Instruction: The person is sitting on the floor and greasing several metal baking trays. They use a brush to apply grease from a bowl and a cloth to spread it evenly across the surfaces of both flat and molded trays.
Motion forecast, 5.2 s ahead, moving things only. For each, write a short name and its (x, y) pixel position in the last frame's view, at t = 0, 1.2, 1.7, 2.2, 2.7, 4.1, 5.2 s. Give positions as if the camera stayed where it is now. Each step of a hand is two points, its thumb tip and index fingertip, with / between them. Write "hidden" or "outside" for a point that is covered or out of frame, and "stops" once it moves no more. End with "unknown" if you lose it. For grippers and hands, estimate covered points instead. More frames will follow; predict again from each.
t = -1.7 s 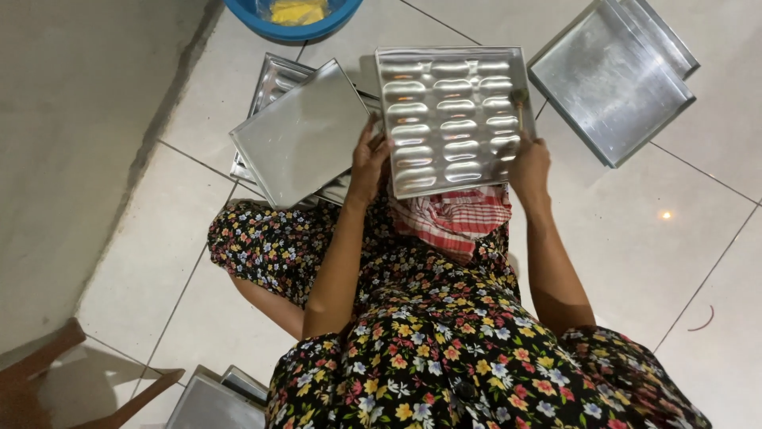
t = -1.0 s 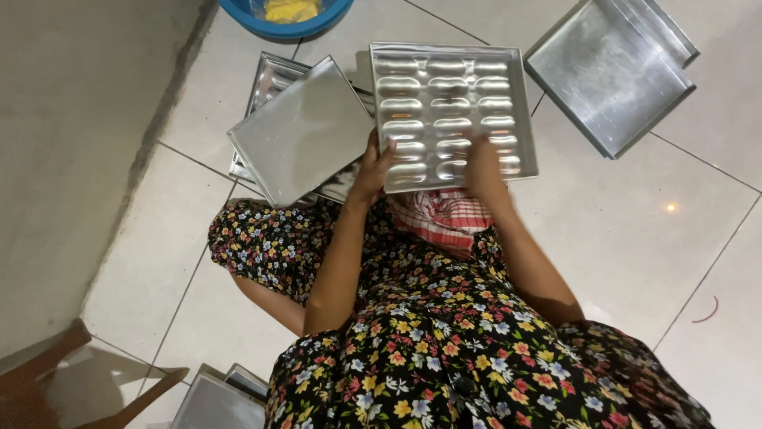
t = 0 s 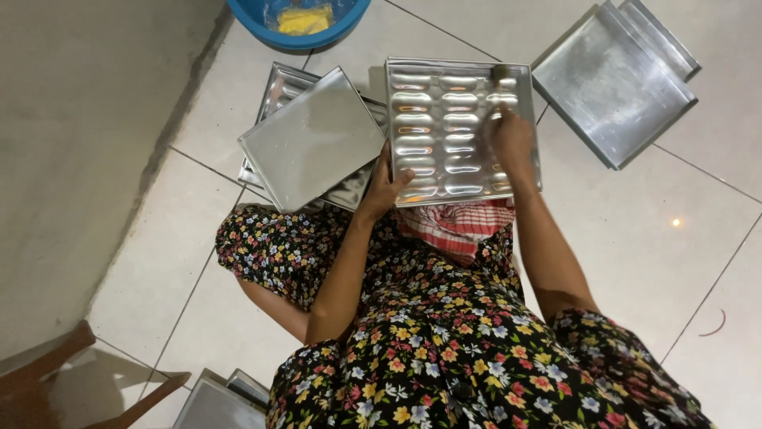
molded metal baking tray: (462, 131) (460, 122) (454, 112) (449, 114) (458, 107) stops
small wooden-handled brush: (500, 98) (477, 112) (506, 130) (502, 137) (464, 138) (514, 161) (475, 188)
left hand: (415, 170)/(392, 132) (397, 156)/(385, 136) (384, 144)/(375, 129) (380, 144)/(372, 127) (395, 144)/(376, 119) (418, 156)/(403, 139) (378, 123)/(375, 129)
right hand: (493, 123)/(492, 106) (465, 147)/(468, 143) (495, 156)/(498, 144) (499, 163)/(502, 160) (471, 173)/(472, 159) (506, 189)/(507, 190) (483, 208)/(484, 209)

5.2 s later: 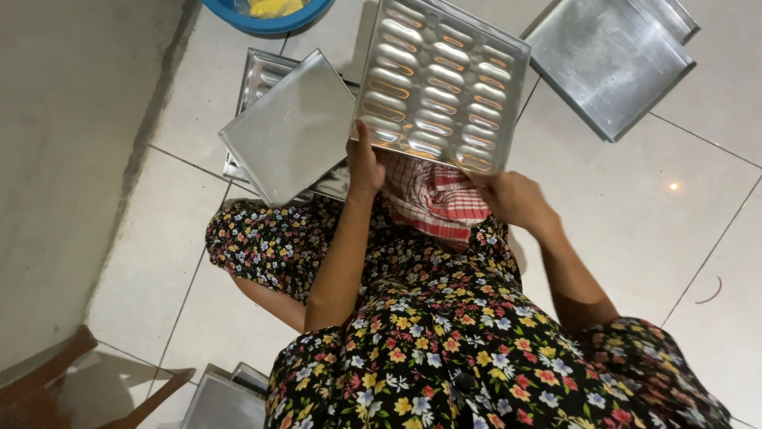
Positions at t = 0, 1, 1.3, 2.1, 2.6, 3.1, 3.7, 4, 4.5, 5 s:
molded metal baking tray: (443, 86) (443, 110) (436, 128) (434, 139) (432, 133) (434, 129) (431, 120) (419, 119) (423, 120) (432, 123)
small wooden-handled brush: (467, 172) (392, 123) (416, 97) (430, 104) (392, 119) (388, 124) (386, 123) (473, 110) (485, 110) (466, 121)
left hand: (364, 111)/(362, 118) (382, 124)/(364, 109) (387, 118)/(362, 96) (384, 121)/(362, 97) (375, 122)/(366, 103) (382, 123)/(380, 107) (374, 121)/(367, 102) (366, 122)/(356, 103) (364, 125)/(356, 102) (384, 129)/(366, 105)
right hand: (476, 191)/(478, 193) (412, 147)/(404, 133) (423, 126)/(421, 122) (434, 129)/(438, 123) (409, 147)/(402, 131) (406, 155)/(398, 135) (405, 152)/(396, 127) (467, 142)/(467, 132) (480, 141)/(479, 123) (461, 151)/(461, 137)

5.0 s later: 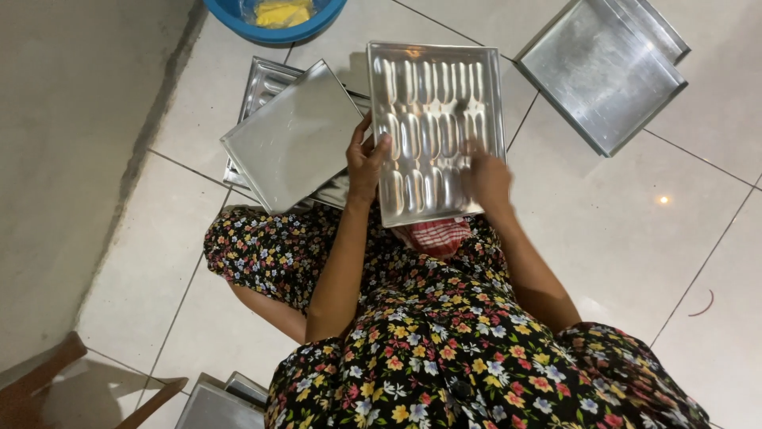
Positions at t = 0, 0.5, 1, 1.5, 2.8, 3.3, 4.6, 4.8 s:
molded metal baking tray: (436, 132) (436, 118) (438, 109) (433, 98) (439, 106) (591, 114) (597, 86) (597, 86)
small wooden-handled brush: (468, 131) (432, 141) (409, 164) (405, 175) (545, 134) (641, 164) (647, 86) (486, 60)
red and white checked cloth: (435, 237) (435, 237) (435, 237) (435, 237) (435, 237) (435, 237) (435, 237) (422, 187)
left hand: (388, 137)/(370, 113) (395, 115)/(382, 105) (396, 120)/(380, 104) (396, 128)/(390, 115) (381, 129)/(384, 130) (505, 135)/(511, 107) (483, 190)/(507, 178) (413, 156)/(412, 151)
right hand: (463, 161)/(463, 147) (442, 175)/(436, 152) (428, 197)/(420, 172) (424, 199)/(413, 171) (526, 158)/(530, 150) (603, 178)/(605, 182) (609, 112)/(622, 99) (483, 86)/(482, 88)

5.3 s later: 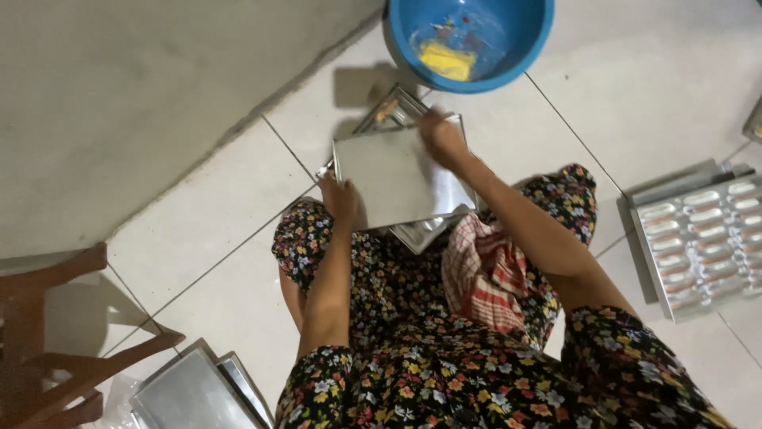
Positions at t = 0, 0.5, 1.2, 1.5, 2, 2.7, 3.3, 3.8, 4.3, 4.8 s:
small wooden-handled brush: (407, 113) (465, 24) (435, 71) stops
flat metal baking tray: (402, 174) (398, 166) (383, 154) (385, 160) (394, 207) (377, 209) (395, 204) (408, 190) (394, 161) (359, 155)
red and white checked cloth: (486, 274) (486, 274) (479, 251) (474, 254) (402, 196) (456, 197) (466, 188) (408, 209) (440, 195) (407, 206)
left hand: (348, 179)/(334, 170) (341, 166)/(337, 170) (331, 161)/(333, 176) (332, 166)/(333, 181) (352, 191)/(340, 166) (361, 192)/(347, 169) (369, 187)/(357, 161) (375, 164)/(363, 136) (359, 185)/(366, 142) (348, 148)/(337, 150)
right hand: (425, 130)/(421, 127) (483, 52)/(482, 31) (445, 207)/(458, 190) (448, 254)/(442, 242) (394, 191)/(377, 179) (448, 188)/(452, 172) (455, 167)/(464, 153) (371, 242)/(373, 218) (403, 218)/(405, 206) (374, 227)/(379, 221)

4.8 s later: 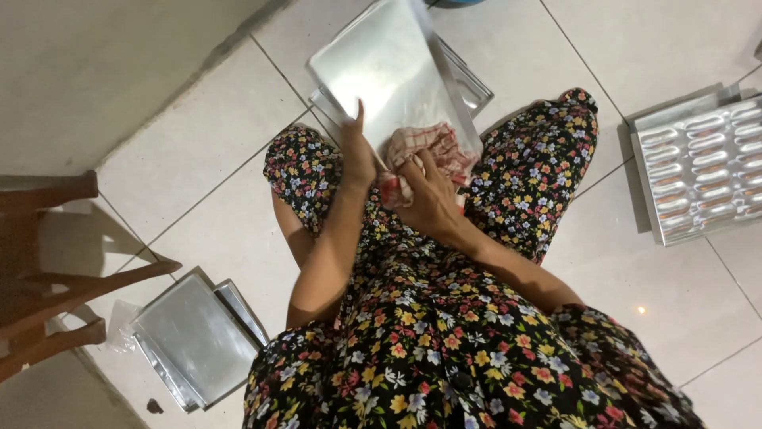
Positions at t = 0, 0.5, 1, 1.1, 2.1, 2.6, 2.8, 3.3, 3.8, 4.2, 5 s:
flat metal baking tray: (391, 89) (437, 130) (421, 128) (428, 132) (383, 78) (402, 119) (409, 132) (405, 136) (361, 99) (363, 67) (395, 125)
red and white checked cloth: (426, 160) (476, 103) (457, 100) (461, 94) (426, 131) (400, 131) (458, 87) (445, 83) (373, 147) (410, 100) (412, 78)
left hand: (368, 89)/(351, 96) (415, 131)/(394, 110) (392, 129)/(375, 111) (410, 124)/(389, 111) (346, 118)/(372, 90) (372, 135)/(373, 113) (382, 170)/(374, 140) (378, 166)/(360, 131) (327, 106)/(321, 94) (317, 136)/(343, 91) (366, 123)/(349, 97)
right hand: (392, 181)/(398, 174) (438, 106)/(453, 82) (433, 112)/(440, 89) (423, 108)/(433, 84) (401, 159)/(403, 155) (382, 156)/(374, 147) (435, 63)/(433, 52) (416, 80)/(418, 68) (359, 218)/(356, 184) (389, 136)/(376, 117) (390, 82)/(389, 74)

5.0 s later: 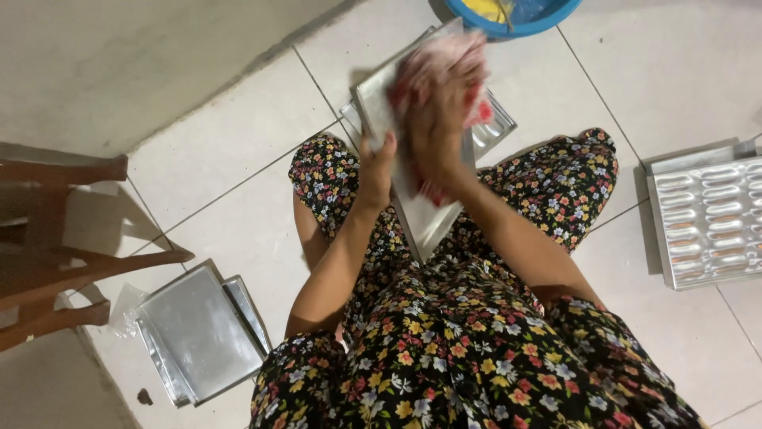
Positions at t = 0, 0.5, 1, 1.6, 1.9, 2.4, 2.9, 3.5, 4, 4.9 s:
flat metal baking tray: (419, 133) (413, 123) (380, 68) (406, 73) (388, 97) (438, 128) (444, 140) (438, 143) (407, 121) (400, 105)
red and white checked cloth: (441, 89) (440, 87) (420, 144) (425, 130) (432, 127) (534, 117) (469, 100) (479, 59) (450, 93) (436, 111)
left hand: (392, 129)/(377, 103) (390, 103)/(367, 92) (371, 107)/(368, 96) (355, 138)/(379, 110) (338, 99)/(364, 103) (376, 133)/(358, 102) (402, 135)/(403, 147) (388, 130)/(393, 142) (347, 128)/(362, 128) (346, 116)/(364, 117)
right hand: (419, 92)/(418, 85) (414, 106)/(422, 90) (398, 183)/(404, 171) (390, 163)/(403, 158) (401, 167)/(405, 157) (507, 104)/(516, 77) (443, 86)/(443, 61) (443, 56)/(489, 25) (429, 102)/(444, 67) (419, 105)/(426, 98)

